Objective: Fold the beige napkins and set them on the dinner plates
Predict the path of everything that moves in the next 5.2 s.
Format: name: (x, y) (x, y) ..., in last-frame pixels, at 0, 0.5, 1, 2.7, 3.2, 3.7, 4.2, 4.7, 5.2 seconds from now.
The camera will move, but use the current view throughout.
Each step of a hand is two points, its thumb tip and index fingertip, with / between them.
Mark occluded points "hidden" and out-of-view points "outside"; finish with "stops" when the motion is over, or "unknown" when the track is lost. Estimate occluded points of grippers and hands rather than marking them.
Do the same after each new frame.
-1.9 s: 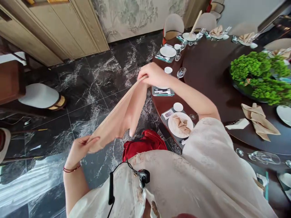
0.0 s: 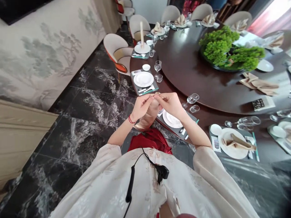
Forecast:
beige cloth napkin: (149, 115) (167, 76) (218, 34) (194, 88) (192, 79) (191, 82) (191, 80) (190, 84) (192, 83)
left hand: (155, 96)/(158, 98) (166, 30)/(160, 43) outside/(213, 6) (186, 77)/(186, 76) (189, 81)/(189, 79) (178, 96)/(179, 99) (180, 93)/(179, 94) (177, 94)/(176, 93) (183, 87)/(179, 88)
right hand: (151, 97)/(160, 106) (205, 61)/(209, 64) (261, 15)/(262, 12) (202, 103)/(201, 103) (197, 98)/(195, 97) (199, 102)/(196, 101) (198, 98)/(197, 101) (196, 99)/(197, 100) (197, 93)/(199, 96)

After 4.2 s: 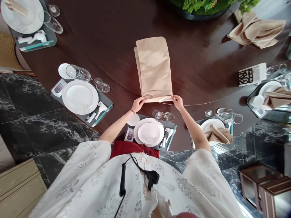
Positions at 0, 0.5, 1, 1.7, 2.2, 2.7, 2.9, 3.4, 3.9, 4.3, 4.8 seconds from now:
beige cloth napkin: (154, 69) (154, 76) (154, 82) (157, 43) (159, 69) (160, 76) (159, 77) (159, 76) (157, 77) (156, 85) (156, 87)
left hand: (145, 101)/(144, 102) (142, 99)/(140, 99) (144, 94)/(140, 97) outside (146, 83)/(140, 86) (148, 66)/(146, 67) (147, 64)/(146, 64) (147, 99)/(143, 101) (140, 92)/(137, 92) (142, 93)/(139, 94) (140, 95)/(138, 94)
right hand: (171, 96)/(171, 99) (168, 98)/(170, 98) (166, 98)/(170, 100) (192, 16)/(194, 15) (171, 87)/(175, 91) (169, 98)/(171, 100) (169, 99)/(171, 101) (168, 100)/(169, 101) (170, 97)/(171, 98) (167, 96)/(167, 99) (170, 101)/(171, 102)

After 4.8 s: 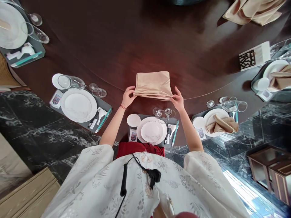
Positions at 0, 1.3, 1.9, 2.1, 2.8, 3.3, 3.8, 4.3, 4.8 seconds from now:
beige cloth napkin: (153, 85) (153, 90) (168, 95) (167, 95) (155, 94) (157, 90) (148, 84) (151, 87) (151, 84)
left hand: (138, 96)/(135, 94) (147, 83)/(150, 84) (161, 92)/(162, 86) (159, 91)/(161, 84) (150, 94)/(152, 91) (147, 93)/(149, 90) unknown
right hand: (168, 98)/(170, 99) (161, 104)/(163, 100) (169, 83)/(164, 88) (164, 82)/(162, 88) (165, 94)/(162, 95) (154, 91)/(155, 86) (152, 85)/(155, 85) (153, 92)/(154, 89) (155, 88)/(154, 85)

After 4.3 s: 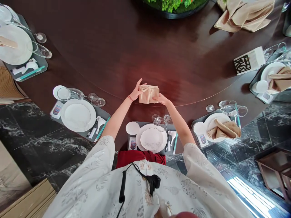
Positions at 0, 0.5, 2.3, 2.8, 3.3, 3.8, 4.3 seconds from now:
beige cloth napkin: (149, 94) (148, 91) (160, 169) (154, 143) (152, 141) stops
dark wooden lazy Susan: (166, 33) (166, 33) (166, 33) (166, 33) (166, 33) (186, 39) (173, 23)
left hand: (145, 92)/(147, 84) (147, 91)/(147, 92) (154, 173)/(155, 165) (151, 145)/(152, 142) (152, 142)/(150, 139) (145, 149)/(134, 146) (146, 105)/(142, 99)
right hand: (150, 99)/(152, 96) (153, 95)/(152, 92) (162, 165)/(164, 150) (152, 143)/(154, 143) (161, 137)/(160, 134) (177, 110)/(172, 103) (170, 105)/(165, 103)

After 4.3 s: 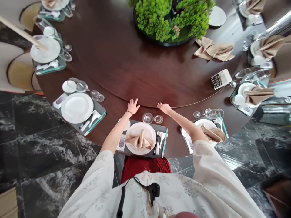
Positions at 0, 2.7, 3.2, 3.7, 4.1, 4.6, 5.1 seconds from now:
beige cloth napkin: (214, 50) outside (120, 59) (161, 41) (133, 72) (120, 75) (121, 77)
dark wooden lazy Susan: (164, 48) (154, 53) stops
right hand: (161, 108)/(158, 107) outside outside (100, 42)/(96, 31) (106, 92)/(110, 89) (108, 81)/(110, 81) (124, 53)/(124, 54)

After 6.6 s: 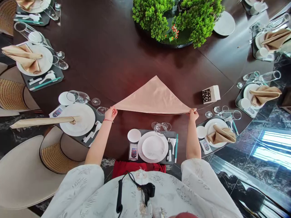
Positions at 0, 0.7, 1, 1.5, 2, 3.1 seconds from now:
left hand: (115, 106)/(113, 108) (155, 85)/(157, 86) (154, 85)/(154, 85) (143, 110)/(149, 108) (144, 106)/(146, 106) (154, 99)/(153, 101)
right hand: (191, 110)/(190, 111) (159, 87)/(159, 86) (156, 86)/(158, 88) (165, 112)/(160, 110) (164, 109)/(161, 110) (160, 99)/(159, 101)

